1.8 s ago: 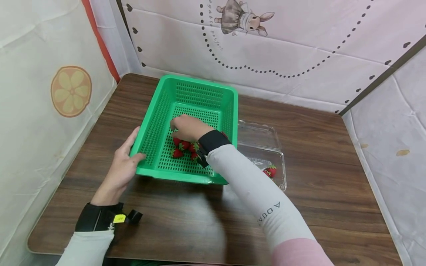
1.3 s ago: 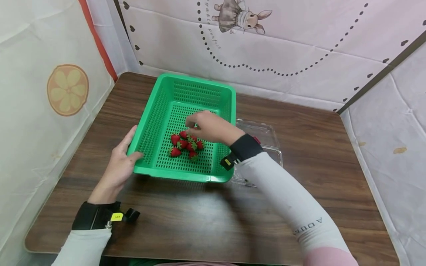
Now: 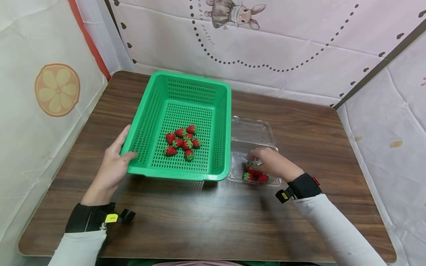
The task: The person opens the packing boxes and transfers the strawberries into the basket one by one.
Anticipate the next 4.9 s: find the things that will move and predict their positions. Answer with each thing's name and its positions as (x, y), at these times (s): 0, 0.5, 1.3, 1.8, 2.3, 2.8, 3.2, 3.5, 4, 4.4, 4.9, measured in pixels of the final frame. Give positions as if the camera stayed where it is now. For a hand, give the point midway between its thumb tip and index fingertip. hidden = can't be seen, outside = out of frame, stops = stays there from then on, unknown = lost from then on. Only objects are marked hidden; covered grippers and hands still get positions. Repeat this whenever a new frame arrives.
red strawberry: (250, 167) (249, 165) (252, 154) (239, 138) (215, 130) (195, 121) (182, 120) (175, 120) (173, 128) stops
right hand: (240, 165) (237, 167) (239, 158) (226, 144) (203, 136) (184, 127) (173, 123) (163, 124) (164, 126) (164, 122) (167, 120)

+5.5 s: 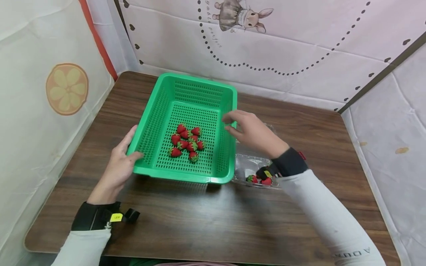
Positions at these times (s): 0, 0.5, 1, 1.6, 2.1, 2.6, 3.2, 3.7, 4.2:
red strawberry: (252, 179) (252, 179) (252, 178) (251, 173) (251, 149) (224, 128) (194, 119) (189, 124) (190, 126)
right hand: (215, 126) (240, 164) (239, 178) (239, 173) (239, 153) (212, 132) (181, 124) (178, 123) (181, 121)

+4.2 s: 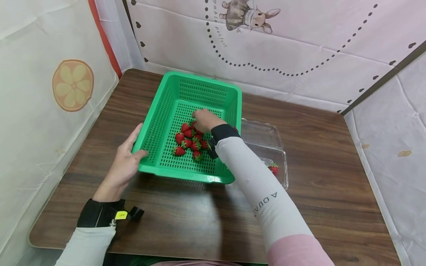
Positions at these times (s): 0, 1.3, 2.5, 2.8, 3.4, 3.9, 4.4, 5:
red strawberry: (267, 174) (267, 174) (267, 173) (265, 171) (265, 165) (258, 147) (232, 132) (209, 134)
right hand: (185, 120) (240, 133) (259, 172) (258, 171) (255, 166) (248, 150) (222, 135) (201, 135)

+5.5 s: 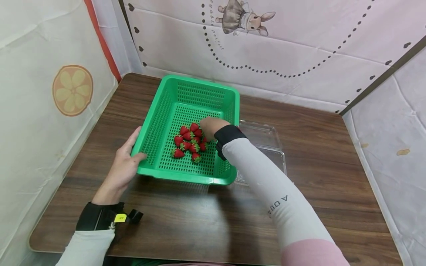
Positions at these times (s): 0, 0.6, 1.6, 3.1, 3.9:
red strawberry: (272, 172) (272, 172) (272, 171) (251, 135) (197, 114)
right hand: (199, 136) (206, 118) (264, 171) (241, 142) (185, 120)

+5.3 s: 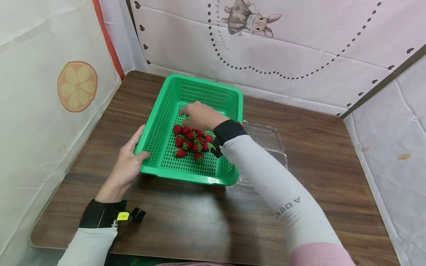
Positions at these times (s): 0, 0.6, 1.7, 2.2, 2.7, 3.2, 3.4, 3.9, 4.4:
red strawberry: (273, 183) (273, 183) (272, 183) (270, 182) (268, 168) (260, 135) (239, 129) (192, 136) (188, 160)
right hand: (172, 120) (223, 129) (262, 179) (261, 183) (259, 171) (250, 141) (231, 133) (190, 136) (182, 157)

